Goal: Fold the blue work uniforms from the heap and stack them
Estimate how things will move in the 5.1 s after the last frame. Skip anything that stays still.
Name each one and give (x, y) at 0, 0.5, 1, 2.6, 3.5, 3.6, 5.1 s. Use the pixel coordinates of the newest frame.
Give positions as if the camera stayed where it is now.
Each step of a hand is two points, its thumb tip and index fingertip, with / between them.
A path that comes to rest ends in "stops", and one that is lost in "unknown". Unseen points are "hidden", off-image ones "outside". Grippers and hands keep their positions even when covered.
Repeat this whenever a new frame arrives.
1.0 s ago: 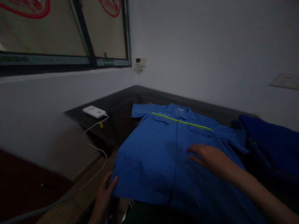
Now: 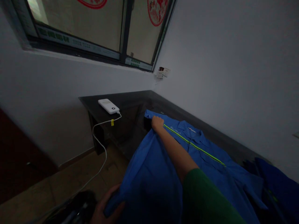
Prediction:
blue short-sleeved work shirt with yellow stripes: (185, 174) (185, 175) (197, 185) hidden (198, 164) (199, 163) (196, 172)
left hand: (123, 198)/(120, 187) (111, 189)/(110, 188) (135, 218)/(138, 209) (133, 201)/(131, 194) (184, 120)/(182, 122) (185, 121)/(183, 123) (183, 131)/(181, 126)
right hand: (154, 119)/(154, 120) (167, 113)/(167, 114) (186, 119)/(187, 118) unknown

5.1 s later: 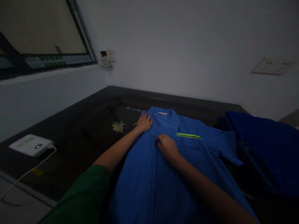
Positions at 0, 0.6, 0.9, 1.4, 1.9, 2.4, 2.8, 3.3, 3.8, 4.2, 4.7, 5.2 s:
blue short-sleeved work shirt with yellow stripes: (175, 162) (172, 169) (173, 169) (174, 169) (174, 169) (174, 170) (175, 168) (176, 174) (175, 173) (177, 173) (178, 183) (180, 196)
left hand: (153, 120)/(150, 115) (150, 136)/(155, 134) (153, 141)/(157, 138) (155, 141)/(156, 140) (156, 142)/(157, 137) (146, 189)/(145, 191) outside outside outside outside outside outside
right hand: (158, 142)/(156, 140) (158, 142)/(157, 139) (159, 140)/(156, 140) (160, 143)/(158, 141) (161, 146)/(158, 145) (155, 141)/(157, 141) (155, 140)/(156, 140) (156, 141)/(156, 138) (143, 134)/(148, 132) (154, 138)/(157, 135) (156, 141)/(156, 139) (156, 136)/(157, 133)

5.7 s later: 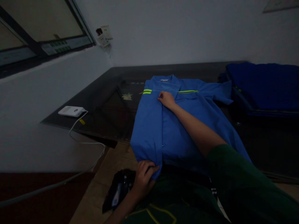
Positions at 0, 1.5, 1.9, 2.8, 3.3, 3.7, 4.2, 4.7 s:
left hand: (155, 172)/(159, 168) (135, 187)/(134, 186) (150, 174)/(157, 171) (141, 164)/(140, 158) (138, 165)/(134, 158) (144, 107)/(147, 105) (158, 90)/(156, 87) (152, 81)/(151, 79)
right hand: (159, 99)/(159, 97) (156, 98)/(156, 97) (157, 99)/(156, 97) (158, 99)/(157, 97) (158, 99)/(157, 97) (159, 101)/(156, 96) (157, 116)/(156, 108) (157, 96)/(159, 95)

